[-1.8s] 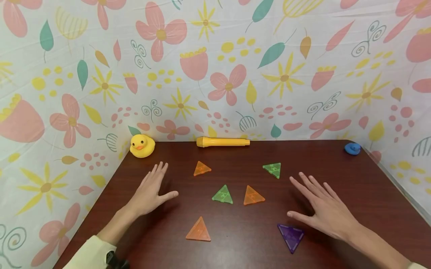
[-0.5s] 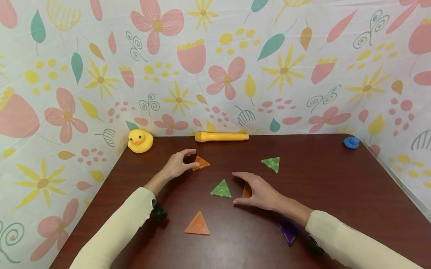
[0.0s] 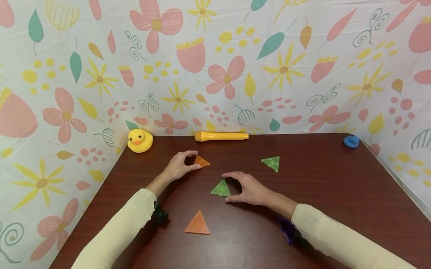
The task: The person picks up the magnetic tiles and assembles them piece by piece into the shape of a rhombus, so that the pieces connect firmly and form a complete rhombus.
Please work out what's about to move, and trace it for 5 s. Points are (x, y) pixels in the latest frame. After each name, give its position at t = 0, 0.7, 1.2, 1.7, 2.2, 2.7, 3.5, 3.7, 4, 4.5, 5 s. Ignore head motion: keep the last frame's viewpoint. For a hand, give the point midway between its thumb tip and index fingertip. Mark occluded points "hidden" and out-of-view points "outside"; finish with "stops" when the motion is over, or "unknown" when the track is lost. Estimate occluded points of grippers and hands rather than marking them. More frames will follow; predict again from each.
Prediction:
orange triangular magnetic tile: (201, 162) (201, 162) (202, 162) (201, 162) (202, 162) (202, 162) (212, 169) (214, 172) (217, 175) (218, 177) (218, 178)
left hand: (206, 160) (206, 160) (207, 160) (207, 159) (208, 160) (207, 159) (217, 168) (219, 172) (222, 175) (223, 179) (224, 179)

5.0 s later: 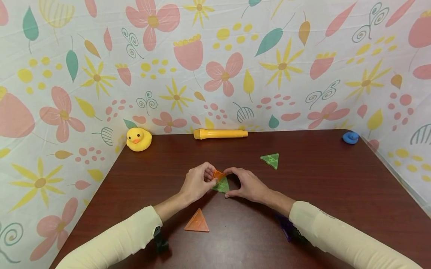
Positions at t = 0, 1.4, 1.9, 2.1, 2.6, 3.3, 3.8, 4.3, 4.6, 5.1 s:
left hand: (223, 177) (206, 204) (207, 216) (207, 217) (207, 218) (208, 218) (208, 219) (208, 217) (207, 215) (206, 214)

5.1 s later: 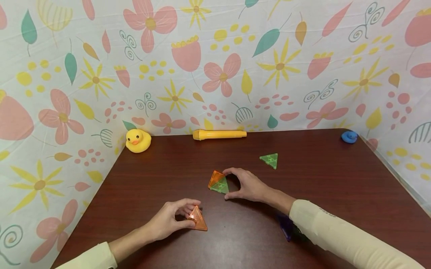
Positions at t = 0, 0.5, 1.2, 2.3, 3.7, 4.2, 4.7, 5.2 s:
orange triangular magnetic tile: (197, 220) (198, 221) (206, 200) (220, 186) stops
left hand: (206, 215) (205, 215) (211, 196) (225, 184) (224, 185) (223, 185) stops

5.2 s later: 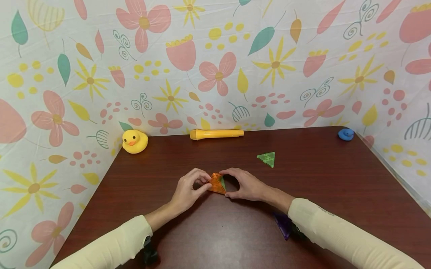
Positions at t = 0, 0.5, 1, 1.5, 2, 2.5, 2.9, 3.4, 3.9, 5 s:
left hand: (218, 183) (219, 183) (219, 183) (218, 184) (219, 184) (219, 183) (220, 173) (237, 169) (250, 178) (255, 190)
right hand: (229, 184) (229, 184) (229, 183) (244, 161) (271, 152) (274, 155) stops

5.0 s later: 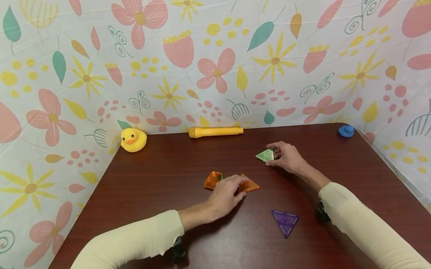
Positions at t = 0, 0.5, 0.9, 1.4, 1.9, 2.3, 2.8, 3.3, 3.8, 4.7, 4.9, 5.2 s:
green triangular magnetic tile: (266, 156) (267, 156) (267, 157) (266, 156) (263, 159) (256, 165) (251, 173) stops
right hand: (274, 155) (275, 155) (275, 153) (275, 153) (272, 155) (265, 163) (260, 173) (260, 174) stops

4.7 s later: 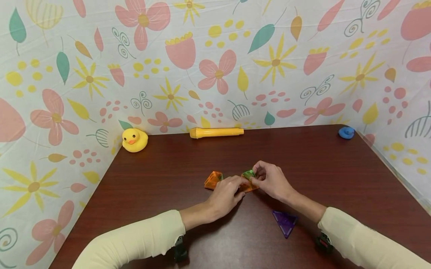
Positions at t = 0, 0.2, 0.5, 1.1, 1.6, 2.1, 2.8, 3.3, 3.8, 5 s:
right hand: (260, 177) (259, 178) (258, 177) (261, 173) (283, 201) (290, 220) (288, 224) (288, 224) (290, 221) (293, 217)

